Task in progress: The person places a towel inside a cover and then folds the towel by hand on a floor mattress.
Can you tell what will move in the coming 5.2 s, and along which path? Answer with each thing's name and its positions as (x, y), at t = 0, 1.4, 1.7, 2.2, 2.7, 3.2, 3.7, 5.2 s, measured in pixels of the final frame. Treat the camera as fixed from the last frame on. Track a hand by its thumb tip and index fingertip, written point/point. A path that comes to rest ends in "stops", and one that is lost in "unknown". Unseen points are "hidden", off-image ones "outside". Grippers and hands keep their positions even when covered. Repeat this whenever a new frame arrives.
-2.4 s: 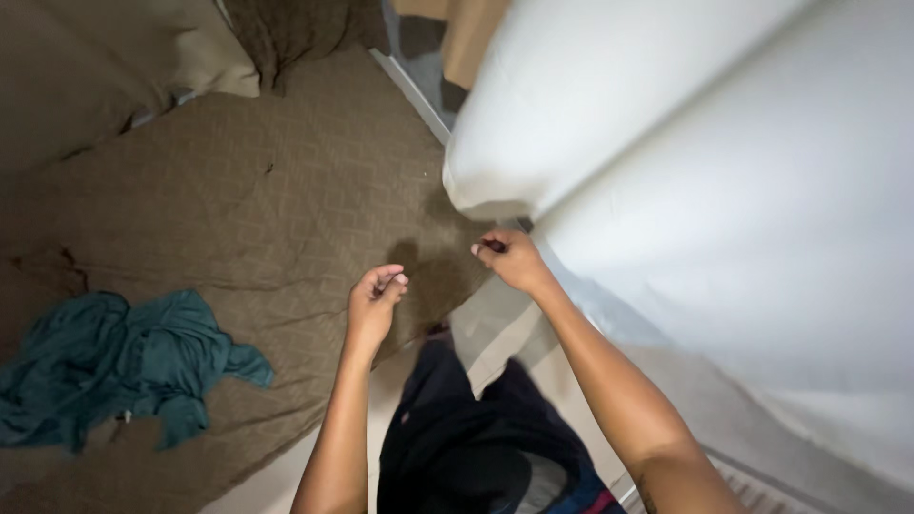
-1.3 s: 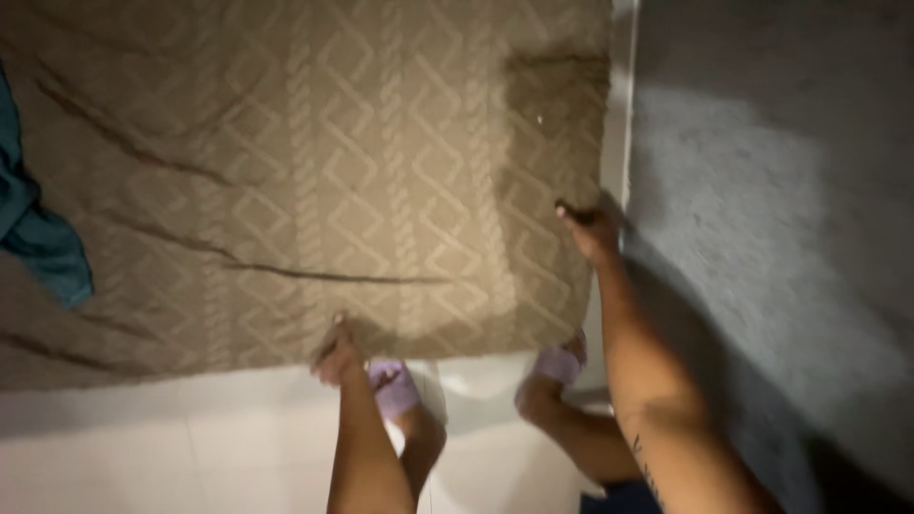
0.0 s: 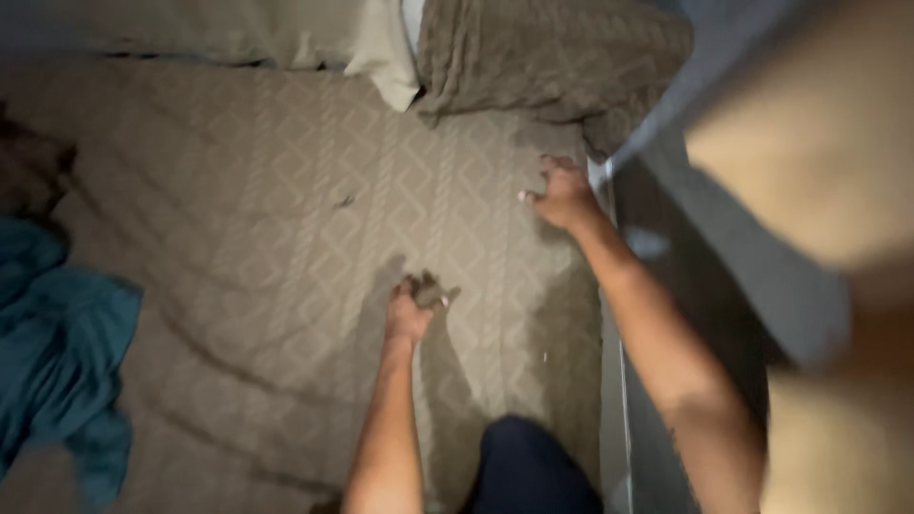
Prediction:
white pillow in brown patterned pillowcase: (550, 60) (311, 267) (276, 352) (288, 354) stops
mattress with brown patterned sheet: (300, 286) (300, 286) (300, 286) (264, 323) (329, 313) (287, 317) (291, 311) (272, 315)
left hand: (446, 301)/(408, 273) (368, 354)/(364, 343) (345, 415)/(348, 425) (358, 494)/outside (337, 509)/outside (333, 513)/(311, 502) (343, 499)/(331, 507) (353, 491)/(339, 509)
right hand: (521, 196)/(543, 157) (323, 316)/(305, 289) (312, 419)/(303, 394) (565, 388)/(602, 380) (561, 389)/(574, 371) (583, 386)/(600, 384) (521, 457)/(591, 434) (568, 421)/(582, 410)

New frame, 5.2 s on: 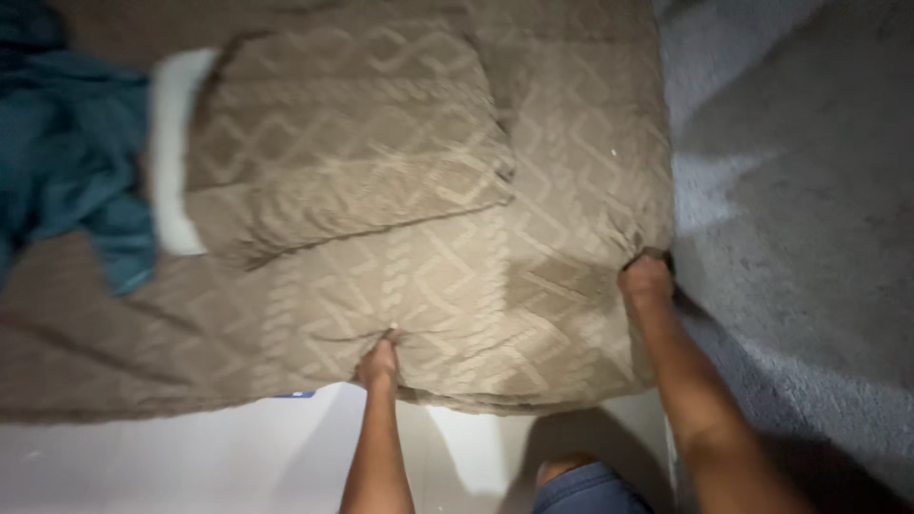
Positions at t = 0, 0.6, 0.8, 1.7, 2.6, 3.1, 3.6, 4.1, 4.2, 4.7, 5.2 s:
white pillow in brown patterned pillowcase: (340, 140) (319, 158) (282, 253) outside hidden hidden hidden hidden hidden hidden hidden
mattress with brown patterned sheet: (307, 150) (223, 91) stops
left hand: (400, 326)/(382, 353) (271, 348)/(310, 352) (51, 480)/(224, 439) unknown
right hand: (632, 265)/(648, 255) (404, 207)/(410, 183) (321, 210)/(378, 154) unknown

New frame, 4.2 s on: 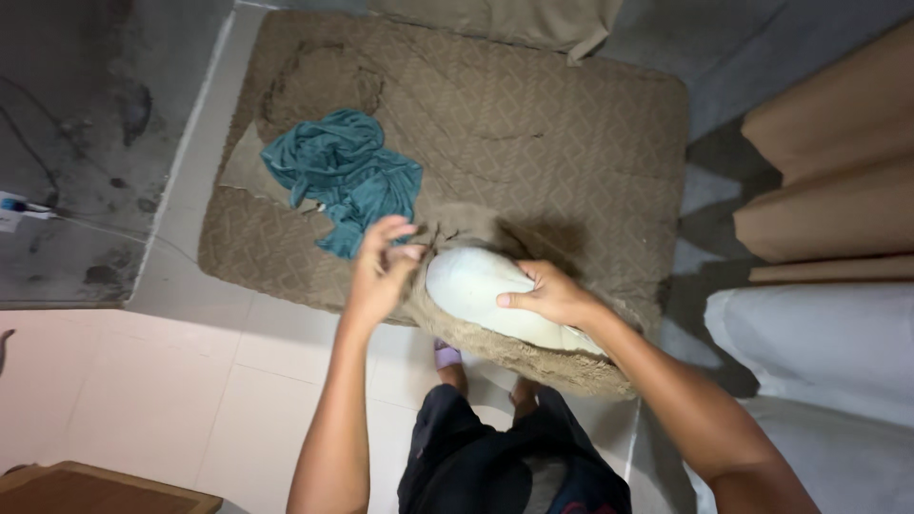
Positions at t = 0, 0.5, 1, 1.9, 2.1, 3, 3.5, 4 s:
white pillow in brown patterned pillowcase: (507, 307) (523, 315) (530, 315) (477, 314) (443, 318) (381, 387) (377, 396) (329, 420)
left hand: (402, 257)/(395, 219) (468, 291)/(466, 261) (463, 288)/(465, 252) (413, 310)/(413, 296) (376, 314)/(375, 309) (308, 497)/(302, 490) (314, 427)/(317, 413) (258, 486)/(237, 453)
right hand: (497, 306)/(495, 285) (504, 303)/(498, 280) (503, 299)/(498, 271) (445, 309)/(446, 280) (408, 314)/(406, 285) (356, 397)/(355, 377) (346, 411)/(347, 389) (368, 403)/(367, 366)

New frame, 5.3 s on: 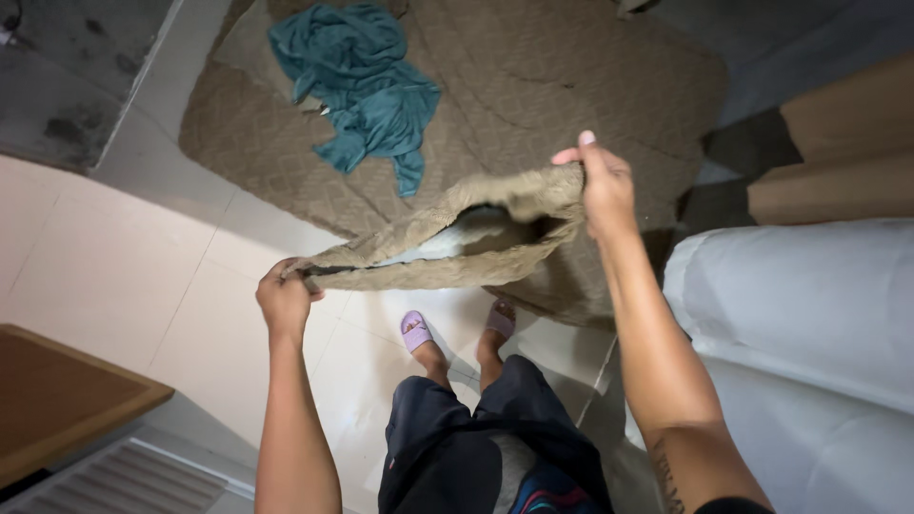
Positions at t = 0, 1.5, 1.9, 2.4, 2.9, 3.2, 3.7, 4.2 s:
white pillow in brown patterned pillowcase: (457, 240) (484, 228) (504, 231) (531, 219) (671, 139) stops
left hand: (292, 273)/(306, 262) (479, 207)/(470, 220) (536, 209)/(531, 208) (607, 167)/(612, 167) (645, 191)/(632, 178) (588, 210)/(584, 209) (447, 157)/(451, 158) (310, 142)/(314, 142)
right hand: (582, 143)/(565, 152) (537, 185)/(528, 186) (562, 244)/(556, 231) (667, 243)/(633, 239) (761, 205)/(754, 205) (675, 230)/(670, 226) (523, 173)/(518, 176) (382, 154)/(392, 154)

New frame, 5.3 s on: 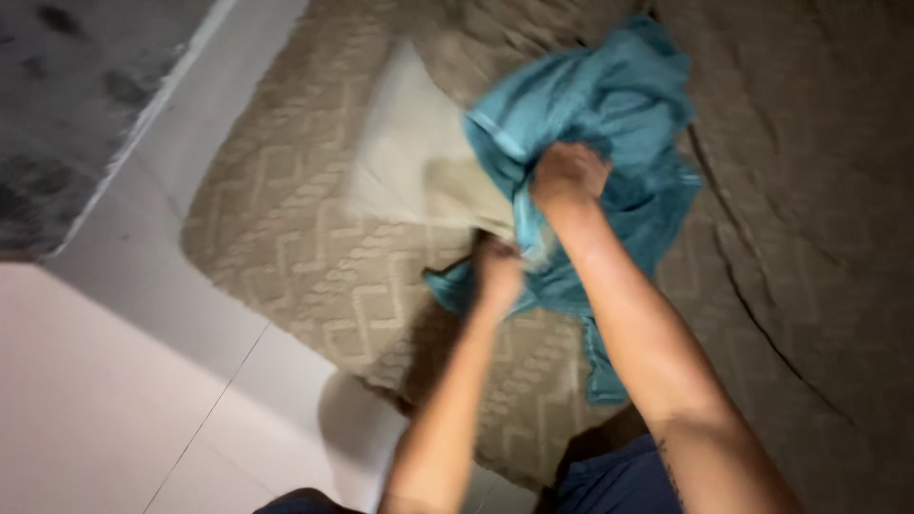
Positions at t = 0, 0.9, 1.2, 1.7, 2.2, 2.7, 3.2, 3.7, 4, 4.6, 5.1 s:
teal cloth: (593, 171) (763, 196) stops
beige towel: (421, 157) (525, 373) hidden hidden hidden hidden hidden hidden hidden hidden hidden
brown patterned cover: (514, 31) (458, 88) hidden hidden hidden hidden hidden hidden hidden hidden hidden
left hand: (515, 251)/(515, 255) (507, 320)/(500, 297) (478, 455)/(489, 372) unknown
right hand: (541, 177)/(552, 170) (533, 218)/(525, 184) unknown

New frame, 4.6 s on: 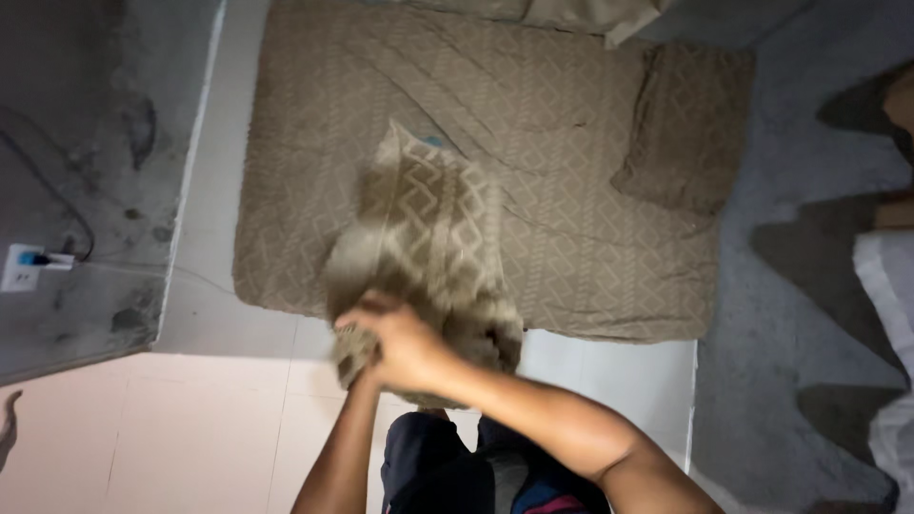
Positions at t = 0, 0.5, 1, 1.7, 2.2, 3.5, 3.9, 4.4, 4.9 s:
beige towel: (396, 332) (411, 299) (380, 311) (409, 285) (371, 329) (610, 308) (692, 304) (750, 288) (822, 240)
brown patterned cover: (428, 250) (363, 267) (326, 285) (363, 255) (339, 272) (666, 305) (744, 314) (769, 289) (838, 210)
left hand: (399, 315)/(398, 304) (346, 289)/(348, 290) (301, 327)/(309, 330) (316, 290)/(328, 307) (370, 307)/(359, 301) (554, 266)/(531, 267) (648, 301)/(613, 261) (718, 254)/(709, 255) (767, 224)/(770, 222)
right hand: (367, 367)/(341, 323) (440, 295)/(450, 267) (439, 262)/(442, 255) (489, 229)/(488, 214) (359, 275)/(373, 270) (666, 341)/(664, 319) (750, 349)/(747, 334) (802, 326)/(794, 309) (869, 264)/(862, 249)

